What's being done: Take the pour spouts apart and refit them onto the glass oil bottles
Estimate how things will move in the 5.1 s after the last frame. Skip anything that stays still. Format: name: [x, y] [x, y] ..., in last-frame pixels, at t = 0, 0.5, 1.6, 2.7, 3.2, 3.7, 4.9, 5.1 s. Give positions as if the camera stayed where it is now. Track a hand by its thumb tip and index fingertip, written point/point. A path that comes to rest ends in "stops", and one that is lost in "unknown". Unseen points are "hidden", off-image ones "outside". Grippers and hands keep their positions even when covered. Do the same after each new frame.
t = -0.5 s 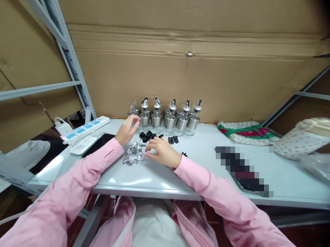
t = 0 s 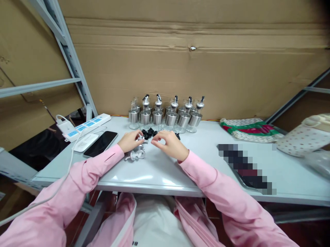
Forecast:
silver pour spout: [141, 141] [162, 140] [167, 151] stops
small black spout plug: hidden hidden [182, 146] [178, 145] [189, 147] [189, 149] hidden hidden
left hand: [144, 140]/[143, 137] [159, 137]/[154, 141] [171, 150]/[172, 154] stops
right hand: [151, 142]/[153, 144] [169, 140]/[167, 135] [183, 149]/[182, 148] [179, 145]/[179, 146] [190, 149]/[192, 149] [192, 151]/[191, 151] [188, 150]/[183, 147] [187, 150]/[184, 146]

